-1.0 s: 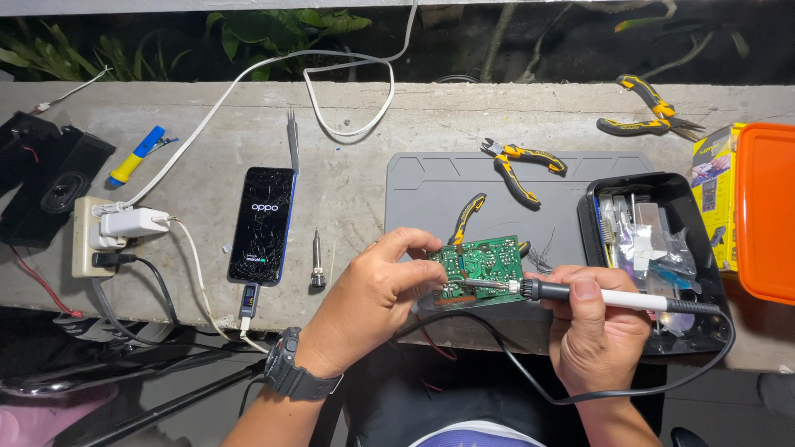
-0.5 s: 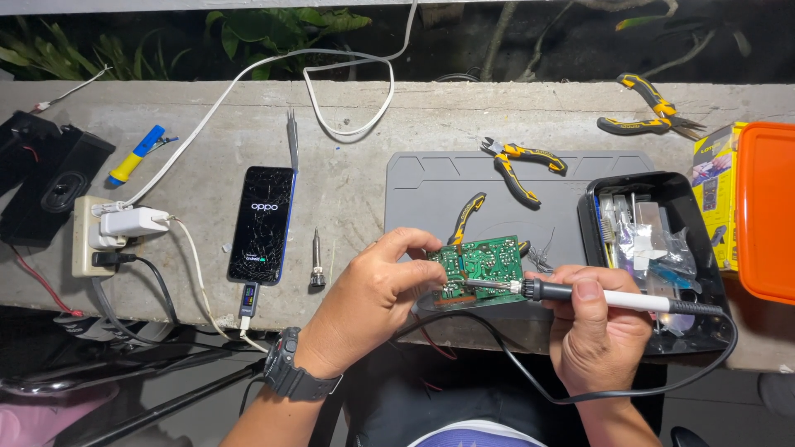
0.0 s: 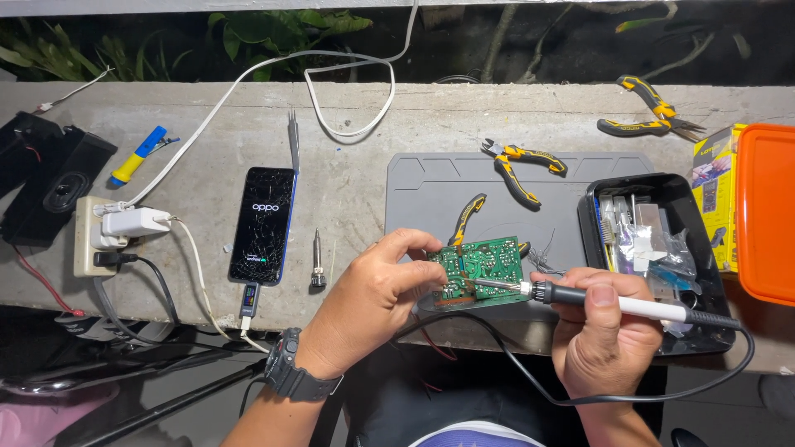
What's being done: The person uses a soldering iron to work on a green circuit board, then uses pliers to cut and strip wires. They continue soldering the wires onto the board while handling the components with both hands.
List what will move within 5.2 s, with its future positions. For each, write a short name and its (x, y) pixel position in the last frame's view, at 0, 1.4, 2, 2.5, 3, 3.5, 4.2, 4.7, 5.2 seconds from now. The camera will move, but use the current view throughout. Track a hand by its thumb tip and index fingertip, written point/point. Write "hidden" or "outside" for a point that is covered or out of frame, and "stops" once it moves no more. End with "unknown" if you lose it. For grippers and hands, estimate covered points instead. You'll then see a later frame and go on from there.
soldering iron with white and black handle: (596, 299) (578, 298) (597, 299) (596, 297) (566, 309) (567, 322) (574, 329) (598, 338) (564, 328)
left hand: (417, 282)/(440, 285) (421, 281)/(440, 285) (424, 279)/(439, 285) (431, 275)/(439, 280) (428, 274)/(439, 276) (429, 293)/(439, 293) (341, 256)/(349, 239) (504, 223)/(506, 223) (562, 237)/(551, 234)
right hand: (600, 286)/(584, 290) (579, 285)/(566, 290) (603, 292)/(589, 293) (600, 319)/(600, 281) (551, 321)/(554, 296) (552, 333)/(556, 308) (557, 337)/(564, 314) (578, 346)/(572, 332) (545, 332)/(545, 302)

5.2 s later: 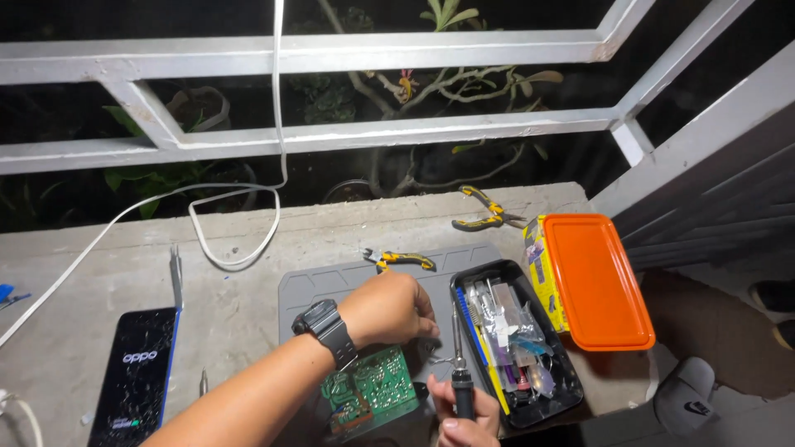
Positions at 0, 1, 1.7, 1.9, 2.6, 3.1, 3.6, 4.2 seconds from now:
soldering iron with white and black handle: (466, 416) (458, 417) (453, 417) (453, 418) (452, 414) (454, 409) (494, 384) (466, 421)
small bundle of solder wire: (431, 344) (338, 410) (307, 417) (308, 410) (311, 402) (308, 407) (316, 412) (316, 421)
left hand: (438, 333)/(430, 331) (323, 365)/(326, 380) (297, 404)/(318, 391) (310, 404)/(313, 385) (311, 404)/(313, 400) (309, 404)/(309, 408) (316, 407)/(310, 413) (314, 415)/(307, 422)
right hand: (450, 426)/(447, 392) (442, 437)/(443, 419) (440, 441)/(441, 419) (441, 443)/(442, 419) (442, 440)/(441, 417) (446, 434)/(445, 413) (500, 402)/(497, 365) (477, 419)/(457, 405)

